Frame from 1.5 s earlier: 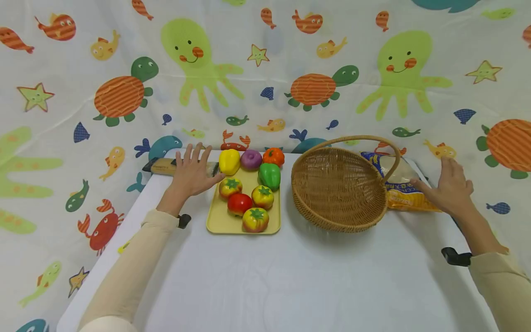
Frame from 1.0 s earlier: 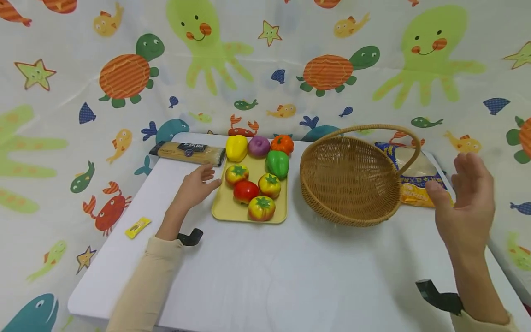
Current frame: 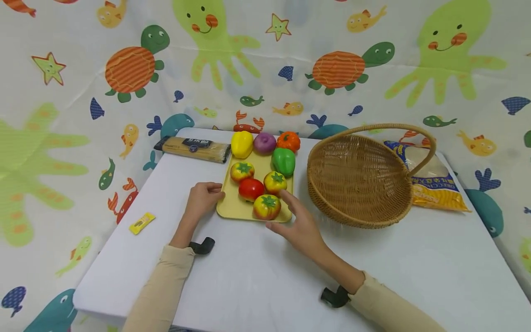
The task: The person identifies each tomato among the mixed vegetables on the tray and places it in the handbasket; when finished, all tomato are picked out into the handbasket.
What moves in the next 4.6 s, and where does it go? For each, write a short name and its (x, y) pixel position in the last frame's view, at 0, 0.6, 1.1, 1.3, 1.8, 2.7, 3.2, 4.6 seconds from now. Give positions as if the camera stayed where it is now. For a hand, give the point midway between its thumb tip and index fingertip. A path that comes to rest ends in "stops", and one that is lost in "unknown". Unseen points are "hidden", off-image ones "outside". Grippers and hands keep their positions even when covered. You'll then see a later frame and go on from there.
yellow-red tomato with green stem: (266, 207) (267, 206) (266, 206) (266, 206) (279, 197) (342, 161) (352, 146) (331, 170)
right hand: (269, 207) (266, 204) (264, 203) (263, 203) (275, 196) (341, 159) (351, 144) (327, 167)

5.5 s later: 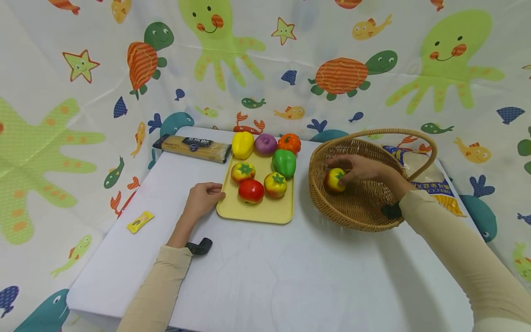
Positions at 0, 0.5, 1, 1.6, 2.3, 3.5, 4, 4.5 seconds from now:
right hand: (329, 174) (331, 167) (339, 154) (336, 172) (264, 211) (274, 182) stops

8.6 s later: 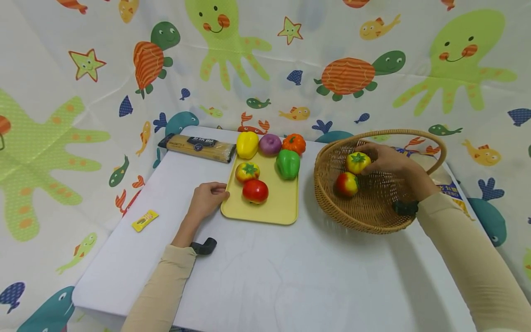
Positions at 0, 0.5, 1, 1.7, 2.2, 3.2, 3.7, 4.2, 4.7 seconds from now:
yellow-red tomato with green stem: (358, 163) (361, 165) (355, 199) stops
right hand: (355, 161) (354, 160) (353, 158) (344, 162) (315, 172) (258, 183) (252, 186) stops

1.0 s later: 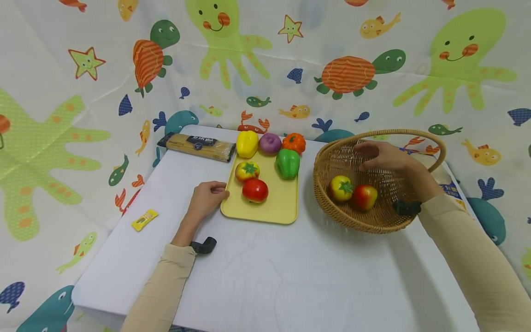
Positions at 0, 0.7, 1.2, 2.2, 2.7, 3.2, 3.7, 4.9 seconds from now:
red tomato with yellow top: (255, 190) (255, 190) (255, 190) (255, 190) (255, 189) (255, 189) (257, 186) (318, 181)
right hand: (353, 158) (344, 161) (315, 172) (258, 182) (252, 185) (250, 186) (251, 184) (316, 179)

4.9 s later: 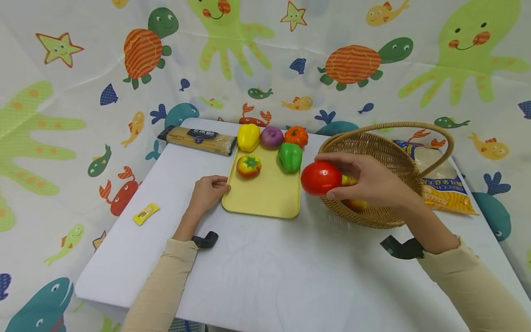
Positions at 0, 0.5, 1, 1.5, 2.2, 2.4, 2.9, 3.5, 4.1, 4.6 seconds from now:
red tomato with yellow top: (320, 178) (354, 158) (364, 143) (361, 146) (361, 155) (361, 155) (362, 156) (373, 183) stops
right hand: (318, 177) (351, 157) (362, 140) (359, 144) (356, 152) (355, 152) (356, 152) (356, 150) (349, 149) (344, 153)

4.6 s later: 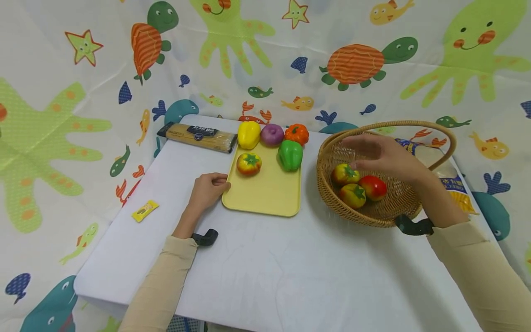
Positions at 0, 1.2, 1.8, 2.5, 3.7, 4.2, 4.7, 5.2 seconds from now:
right hand: (343, 155) (321, 166) (308, 167) (261, 160) (245, 159) (244, 159) (247, 156) (245, 155)

